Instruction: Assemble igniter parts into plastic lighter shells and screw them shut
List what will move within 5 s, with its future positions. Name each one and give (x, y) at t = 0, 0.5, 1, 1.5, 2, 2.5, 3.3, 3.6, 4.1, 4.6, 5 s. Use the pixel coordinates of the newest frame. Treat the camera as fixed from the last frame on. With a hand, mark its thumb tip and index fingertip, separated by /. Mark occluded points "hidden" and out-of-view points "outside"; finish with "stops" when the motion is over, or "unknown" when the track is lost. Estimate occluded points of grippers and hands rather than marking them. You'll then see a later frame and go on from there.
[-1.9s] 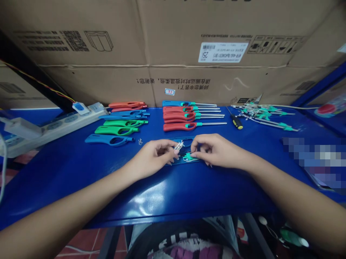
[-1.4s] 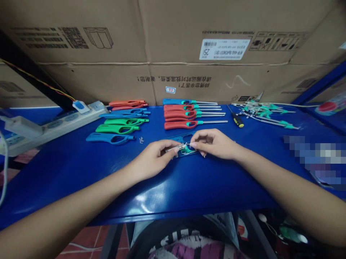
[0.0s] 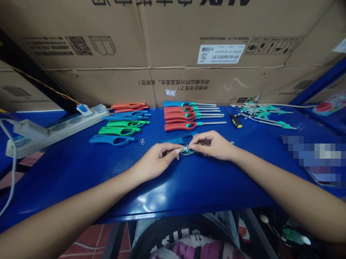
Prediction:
blue lighter shell with igniter and metal tube: (185, 153) (185, 152) (186, 152) (186, 152) (184, 155) (184, 155) (180, 158) (179, 158) (185, 156) stops
small clear gas tank with white valve: (177, 150) (177, 151) (177, 150) (177, 149) (174, 152) (174, 156) (175, 158) (176, 159) (177, 158) hidden hidden
left hand: (181, 152)/(187, 150) (182, 151)/(188, 151) (183, 149)/(186, 154) (182, 150)/(184, 144) (176, 152)/(178, 151) (173, 161)/(174, 159) (172, 160)/(174, 162) (174, 161)/(175, 159) (180, 163)/(183, 157) (179, 160)/(188, 158) (180, 160)/(188, 158)
right hand: (188, 149)/(190, 150) (188, 150)/(190, 151) (188, 147)/(190, 147) (189, 146)/(190, 147) (188, 144)/(191, 146) (190, 141)/(190, 145) (192, 161)/(181, 157) (192, 163)/(181, 160) (193, 158)/(192, 155) (196, 154)/(192, 155) (198, 154)/(193, 156)

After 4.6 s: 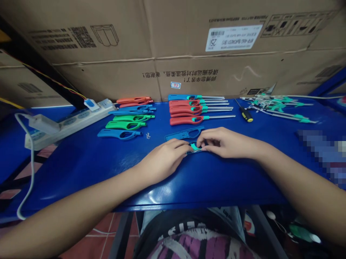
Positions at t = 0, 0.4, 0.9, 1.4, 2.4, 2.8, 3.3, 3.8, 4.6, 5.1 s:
blue lighter shell cover half: (185, 134) (185, 134) (185, 134) (185, 134) (185, 134) (185, 134) (192, 127) (188, 138) (189, 145) (189, 145)
left hand: (185, 154)/(194, 152) (186, 154)/(194, 152) (183, 156)/(193, 153) (184, 156)/(194, 153) (182, 156)/(193, 152) (182, 154)/(193, 151) (183, 143)/(191, 132) (182, 147)/(185, 135) (180, 152)/(184, 144) (179, 153)/(181, 145)
right hand: (203, 149)/(199, 149) (204, 148)/(200, 150) (203, 149)/(200, 150) (202, 148)/(202, 151) (201, 150)/(202, 154) (203, 140)/(198, 141) (203, 129)/(204, 129) (197, 144)/(193, 132) (199, 150)/(195, 142) (198, 151)/(194, 142)

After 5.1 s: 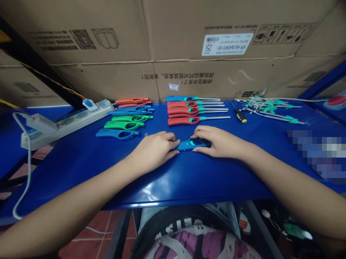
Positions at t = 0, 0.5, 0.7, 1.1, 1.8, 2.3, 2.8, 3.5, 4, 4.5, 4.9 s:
blue lighter shell with igniter and metal tube: (187, 147) (187, 143) (188, 141) (188, 136) (186, 144) (186, 148) (188, 141) (181, 132) (185, 138) (185, 142) (186, 143)
blue lighter shell cover half: (187, 145) (187, 140) (188, 139) (188, 134) (186, 142) (186, 146) (187, 140) (181, 132) (185, 138) (185, 141) (186, 142)
left hand: (176, 152)/(179, 145) (180, 146)/(180, 142) (181, 145)/(182, 140) (181, 140)/(183, 135) (185, 149)/(185, 137) (186, 153)/(179, 148) (183, 148)/(182, 140) (176, 138)/(172, 134) (181, 143)/(178, 144) (182, 145)/(177, 150) (184, 150)/(184, 140)
right hand: (194, 150)/(191, 141) (196, 142)/(195, 140) (197, 140)/(198, 139) (197, 139)/(196, 134) (191, 142)/(188, 141) (192, 151)/(185, 148) (197, 144)/(193, 143) (210, 128)/(211, 128) (199, 138)/(195, 136) (199, 142)/(197, 141) (198, 142)/(199, 142)

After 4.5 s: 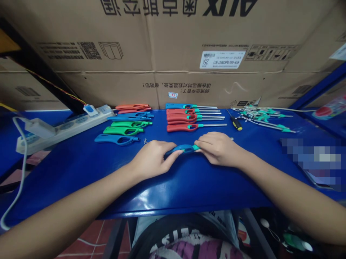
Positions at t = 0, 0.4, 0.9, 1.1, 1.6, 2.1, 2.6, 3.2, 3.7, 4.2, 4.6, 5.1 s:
blue lighter shell with igniter and metal tube: (183, 149) (184, 149) (184, 152) (184, 152) (191, 155) (184, 157) (184, 157) (196, 156) (200, 165) stops
blue lighter shell cover half: (183, 147) (184, 149) (184, 151) (184, 152) (191, 155) (184, 156) (184, 156) (196, 155) (200, 165) stops
black and yellow screwdriver: (235, 122) (235, 122) (235, 121) (236, 120) (204, 108) (160, 139) (161, 141) (208, 111) (220, 124) (220, 123) (213, 128) (209, 131)
tiny silver screw: hidden hidden hidden hidden hidden hidden (141, 142) (171, 144) (197, 146) (198, 143) (189, 151) (185, 154)
left hand: (181, 152)/(176, 156) (183, 157)/(183, 146) (178, 159)/(178, 146) (170, 160)/(170, 153) (173, 165)/(177, 158) (174, 165)/(178, 158) (175, 165)/(178, 157) (181, 162)/(187, 150) (184, 172)/(193, 160) (185, 171)/(192, 159) (191, 162)/(191, 149) (190, 158)/(192, 157)
right hand: (198, 149)/(195, 148) (196, 149)/(197, 149) (212, 131)/(213, 127) (229, 123)/(234, 116) (214, 107)/(208, 107) (174, 135)/(170, 135) (174, 136)/(170, 136) (224, 95)/(214, 108) (226, 104)/(224, 116) (225, 105)/(222, 116) (219, 111)/(217, 118) (210, 121)/(211, 124)

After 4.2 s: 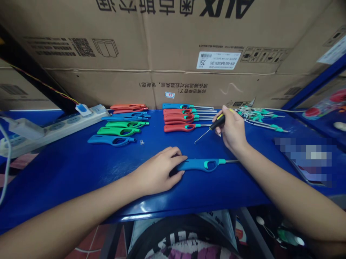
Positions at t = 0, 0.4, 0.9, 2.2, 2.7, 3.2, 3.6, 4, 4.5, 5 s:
black and yellow screwdriver: (217, 123) (211, 127) (207, 131) (193, 131) (196, 135) (194, 140) (188, 139) (189, 139) (195, 140) (200, 142)
tiny silver screw: (195, 143) (187, 152) (182, 155) (185, 161) (180, 163) (182, 163) (183, 162) (184, 162) (186, 162) (188, 163)
left hand: (183, 172)/(190, 159) (189, 162)/(188, 149) (187, 158)/(190, 157) (190, 166)/(192, 168) (184, 172)/(191, 158) (187, 173)/(191, 160) (188, 173)/(191, 160) (190, 176)/(186, 162) (190, 175)/(188, 164) (190, 175)/(190, 166)
right hand: (222, 105)/(219, 116) (216, 111)/(215, 118) (207, 121)/(208, 124) (189, 142)/(195, 105) (191, 141)/(203, 116) (190, 147)/(196, 125) (190, 152)/(188, 117) (187, 153)/(187, 120) (198, 141)/(193, 119) (198, 150)/(193, 123)

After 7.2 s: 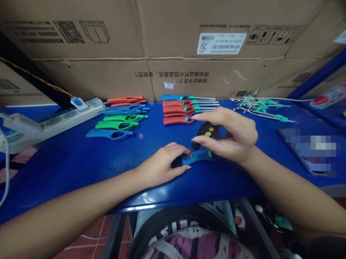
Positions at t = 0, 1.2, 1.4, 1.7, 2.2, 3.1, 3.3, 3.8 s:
black and yellow screwdriver: (204, 135) (194, 131) (202, 134) (205, 134) (195, 135) (194, 134) (194, 139) (192, 146)
right hand: (199, 139)/(190, 116) (205, 127)/(185, 111) (199, 134)/(188, 118) (200, 135)/(188, 120) (202, 134)/(185, 119) (200, 139)/(181, 118) (192, 147)/(182, 130) (194, 150)/(180, 141)

